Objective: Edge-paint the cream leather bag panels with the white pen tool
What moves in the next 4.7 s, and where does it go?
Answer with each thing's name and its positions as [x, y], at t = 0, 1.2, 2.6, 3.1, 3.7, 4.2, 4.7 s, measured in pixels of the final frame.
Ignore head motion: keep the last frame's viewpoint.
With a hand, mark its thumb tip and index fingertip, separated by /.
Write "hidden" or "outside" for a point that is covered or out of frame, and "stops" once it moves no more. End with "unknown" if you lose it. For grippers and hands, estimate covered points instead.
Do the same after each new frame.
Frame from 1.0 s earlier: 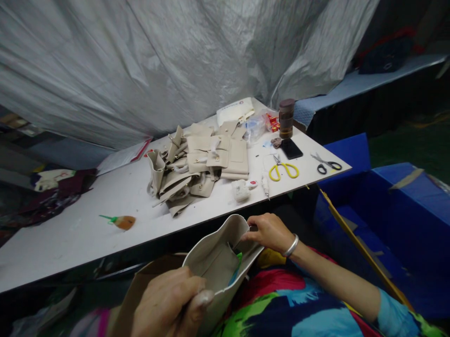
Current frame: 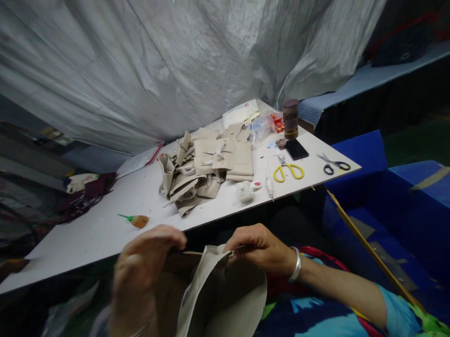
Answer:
cream leather bag: [221, 295] [238, 270] [247, 233] [247, 226] [244, 230] stops
white pen tool: [269, 184] [269, 184] [269, 184] [268, 189] [273, 198] [282, 185] [267, 184]
left hand: [147, 258]/[182, 236] [246, 231]/[245, 231] [241, 213]/[241, 223] [241, 210]/[241, 221] [243, 209]/[242, 219] [241, 211]/[241, 221] [241, 213]/[241, 223]
right hand: [228, 257]/[223, 261] [247, 229]/[243, 230] [275, 192]/[271, 186] [280, 191]/[265, 184] [273, 202]/[264, 192] [270, 185]/[273, 182] [260, 189]/[256, 181]

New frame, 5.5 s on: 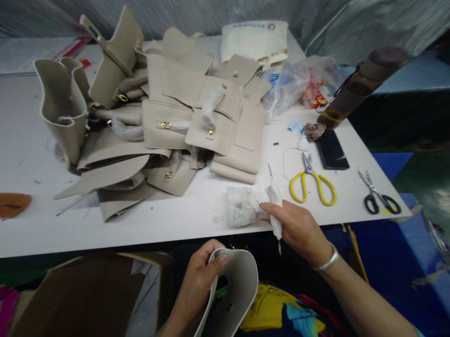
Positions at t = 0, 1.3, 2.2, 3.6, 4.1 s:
cream leather bag: [232, 292] [227, 285] [225, 286] [224, 288] [220, 292]
white pen tool: [276, 212] [264, 226] [261, 224] [259, 225] [259, 229]
small white squeeze bottle with red label: [262, 203] [256, 207] [253, 206] stops
right hand: [274, 214]/[262, 208] [271, 227]/[256, 225] [268, 226]/[253, 225] [275, 225]/[255, 226] [275, 225]/[254, 228]

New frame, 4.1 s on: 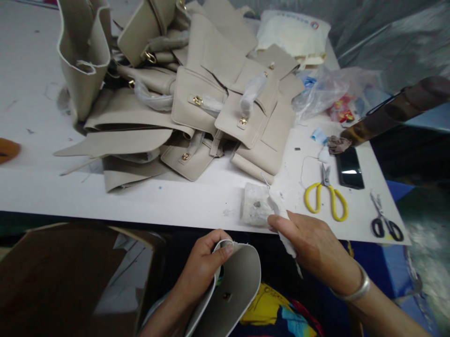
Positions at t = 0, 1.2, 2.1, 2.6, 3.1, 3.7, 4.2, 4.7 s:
cream leather bag: [229, 287] [234, 283] [242, 302] [248, 334] outside [242, 333] [240, 330] outside
white pen tool: [283, 232] [284, 228] [283, 207] [330, 241] [330, 244] [333, 256] [311, 248] [305, 246]
small white squeeze bottle with red label: [273, 205] [272, 206] [272, 196] [296, 214] stops
left hand: [236, 244]/[229, 252] [240, 244]/[231, 254] [247, 259]/[233, 266] [255, 279]/[239, 280] [258, 282]/[247, 281] [256, 275]/[246, 277] [254, 275]/[245, 272] [253, 275]/[245, 271]
right hand: [295, 230]/[274, 229] [292, 224]/[274, 227] [288, 214]/[270, 208] [305, 236]/[314, 216] [311, 238]/[309, 224] [304, 239]/[303, 233] [286, 236]/[287, 229] [280, 234]/[283, 228]

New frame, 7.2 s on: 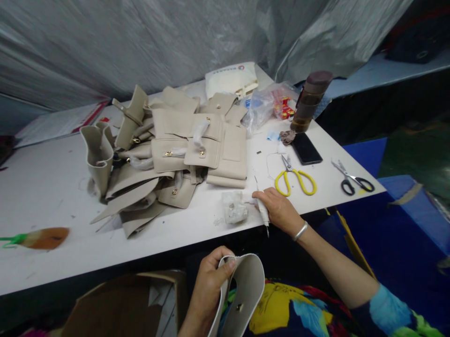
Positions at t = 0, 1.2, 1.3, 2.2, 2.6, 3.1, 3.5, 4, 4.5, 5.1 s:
cream leather bag: [238, 296] [236, 301] [236, 302] [229, 307] [221, 324] [222, 325] [225, 324] [222, 325] [230, 332] outside
white pen tool: [263, 211] [281, 206] [285, 205] [269, 224] [268, 232] [262, 228] [258, 229] [273, 276] [286, 269] [315, 269]
left hand: [239, 260]/[234, 267] [236, 257]/[231, 264] [235, 256]/[231, 264] [228, 254]/[225, 257] [228, 256]/[225, 258] [229, 261]/[227, 260] [230, 259]/[228, 260] [232, 257]/[228, 257] [239, 263]/[233, 266] [110, 288]/[113, 269]
right hand: [260, 204]/[253, 199] [262, 200]/[261, 187] [264, 201]/[260, 192] [246, 221]/[246, 217] [244, 227]/[245, 221] [240, 238]/[242, 241] [237, 241]/[239, 243] [242, 277]/[242, 275] [258, 256]/[250, 245] [283, 245]/[279, 240]

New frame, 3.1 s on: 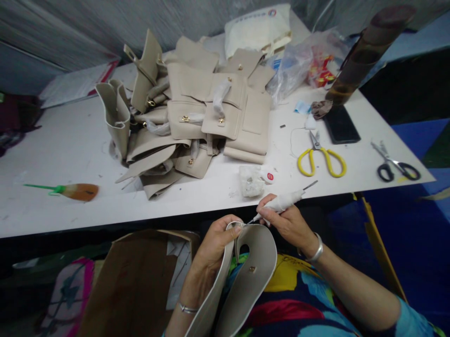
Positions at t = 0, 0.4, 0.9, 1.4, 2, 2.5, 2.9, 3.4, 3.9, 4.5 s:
cream leather bag: [236, 279] [238, 278] [236, 278] [243, 285] [137, 317] [180, 264] [201, 238] [205, 245] [199, 251] [197, 259]
white pen tool: [283, 202] [278, 203] [289, 247] [305, 242] [341, 246] [337, 283] [299, 275] [250, 259] [244, 261] [244, 263]
left hand: [245, 228]/[240, 228] [245, 226]/[241, 228] [247, 226]/[242, 225] [254, 231]/[248, 233] [139, 235]/[139, 220] unknown
right hand: [258, 209]/[259, 212] [255, 211]/[255, 214] [257, 244]/[257, 242] [276, 227]/[268, 216] [307, 219]/[302, 215] [291, 247]/[292, 242] [271, 258]/[265, 244] [245, 246]/[235, 243] [246, 250]/[230, 252] [244, 254]/[225, 256]

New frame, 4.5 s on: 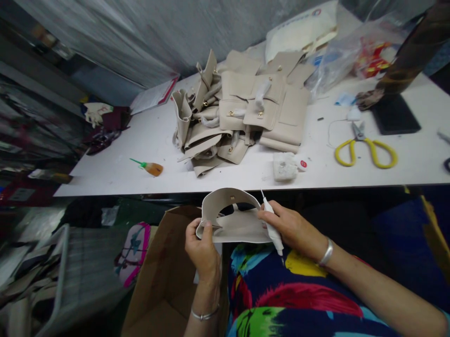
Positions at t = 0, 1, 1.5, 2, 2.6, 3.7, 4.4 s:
cream leather bag: [233, 217] [239, 258] [243, 252] [244, 244] [245, 235] [272, 248] [273, 233]
white pen tool: [273, 227] [287, 229] [287, 219] [359, 202] [340, 192] [353, 254] [339, 178]
left hand: [208, 221]/[202, 220] [265, 233]/[273, 212] [265, 214]/[266, 211] unknown
right hand: [273, 221]/[256, 218] [267, 226]/[270, 218] [269, 211]/[275, 203] [331, 189]/[314, 183] [308, 181]/[305, 177] [324, 236]/[312, 231] [308, 172]/[307, 172]

